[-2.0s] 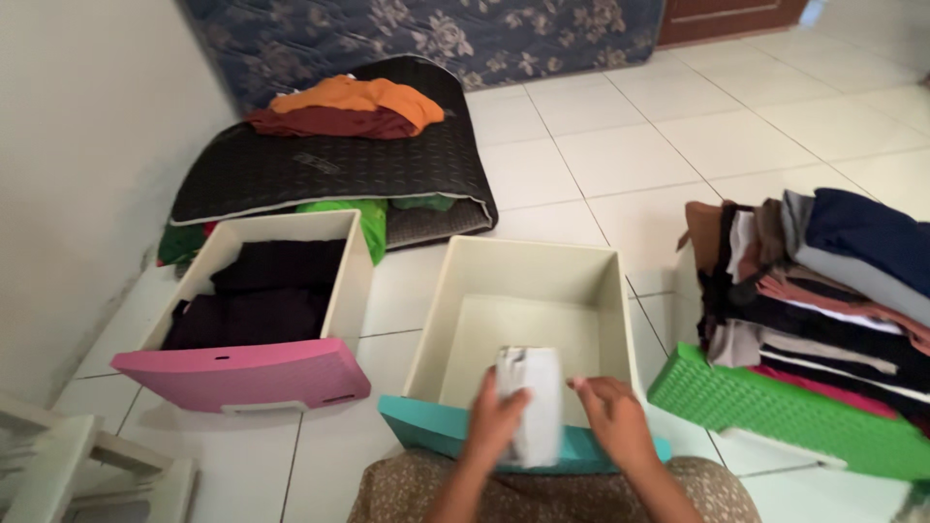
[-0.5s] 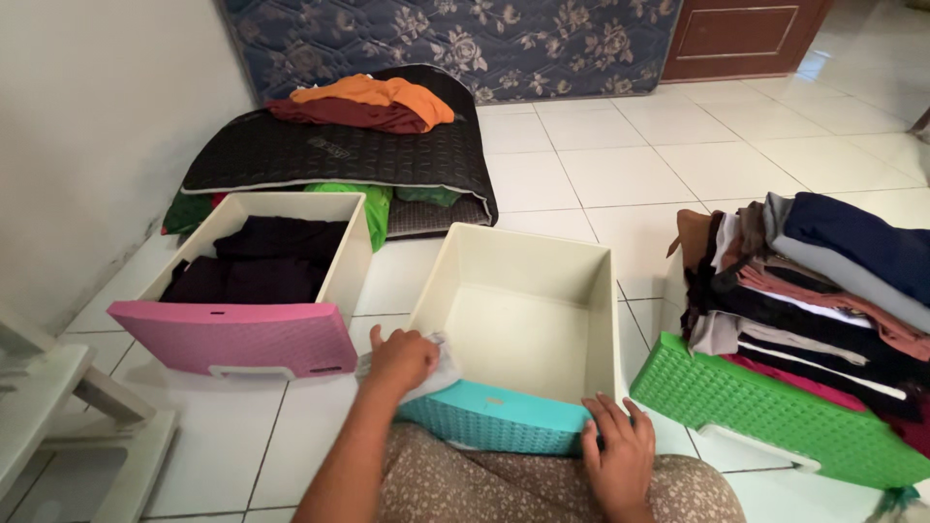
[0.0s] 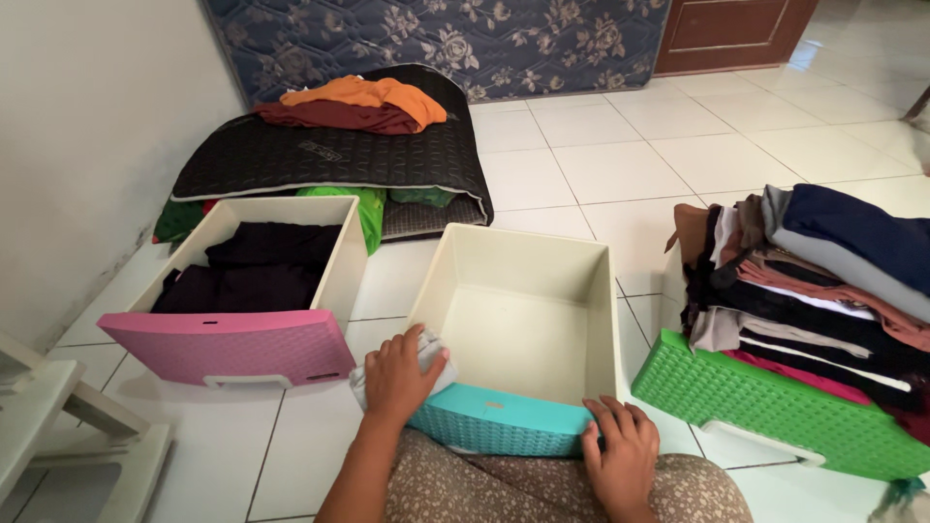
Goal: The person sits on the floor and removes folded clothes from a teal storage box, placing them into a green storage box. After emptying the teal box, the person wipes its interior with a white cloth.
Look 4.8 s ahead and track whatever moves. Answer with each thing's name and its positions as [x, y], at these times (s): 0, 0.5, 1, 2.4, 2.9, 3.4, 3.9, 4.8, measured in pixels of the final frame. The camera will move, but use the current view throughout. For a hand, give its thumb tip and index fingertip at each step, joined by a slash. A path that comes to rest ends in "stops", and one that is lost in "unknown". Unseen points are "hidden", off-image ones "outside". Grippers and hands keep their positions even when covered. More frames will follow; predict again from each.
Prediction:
white cloth: [404, 370] [525, 419] [441, 394] [489, 407] [442, 395] [492, 411] [475, 401] [464, 391]
left hand: [442, 354]/[422, 330] [576, 405]/[555, 390] [494, 375]/[478, 359] [539, 391]/[526, 381] [493, 372]/[480, 361] [539, 399]/[531, 387] [532, 384]/[518, 371] [514, 369]/[503, 361]

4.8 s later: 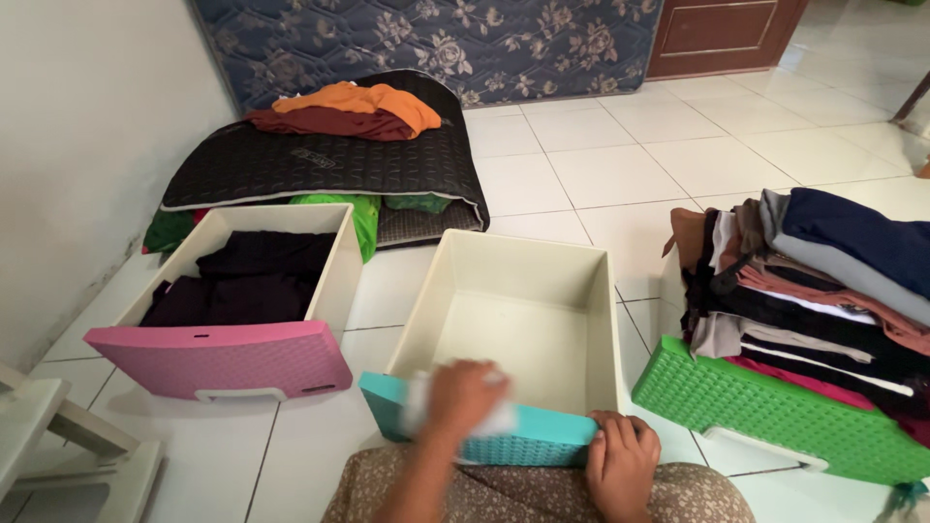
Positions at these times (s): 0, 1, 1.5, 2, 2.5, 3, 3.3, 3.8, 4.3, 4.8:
white cloth: [459, 404] [439, 409] [525, 418] [490, 413] [430, 405] [433, 418] [426, 404] [515, 427] [532, 428] [485, 417]
left hand: [510, 381]/[499, 373] [483, 373]/[466, 376] [571, 391]/[550, 384] [537, 391]/[520, 383] [475, 374]/[459, 373] [479, 391]/[467, 386] [467, 364]/[447, 364] [569, 403]/[549, 391] [584, 410]/[567, 400] [528, 392]/[518, 387]

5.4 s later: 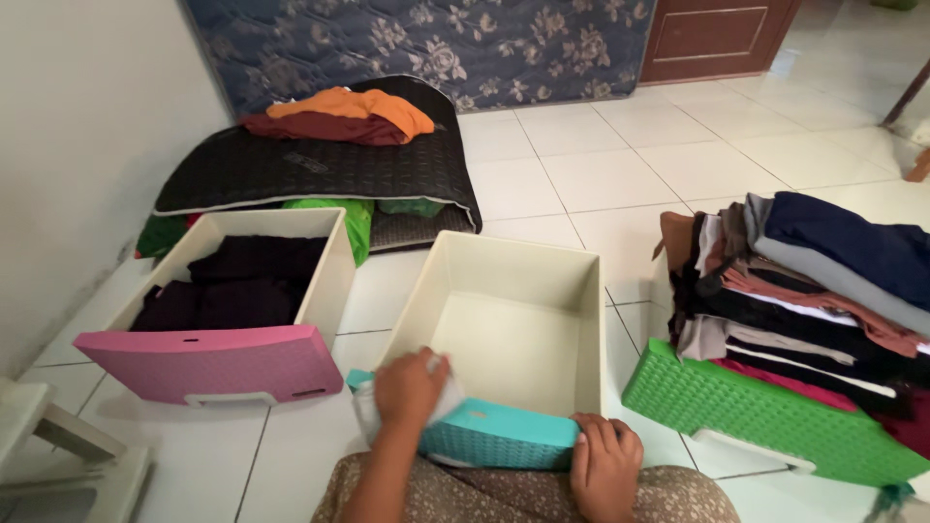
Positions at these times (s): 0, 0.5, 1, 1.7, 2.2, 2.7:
white cloth: [408, 397] [411, 392] [405, 393] [550, 430] [545, 420] [562, 419]
left hand: [450, 361]/[436, 364] [448, 356]/[432, 353] [448, 365]/[438, 359] [595, 400]/[572, 396] [585, 384]/[563, 386] [614, 391]/[591, 383]
right hand: [582, 436]/[577, 415] [581, 434]/[576, 413] [583, 437]/[578, 416] [585, 454]/[632, 403] [591, 462]/[646, 409] [609, 452]/[644, 404]

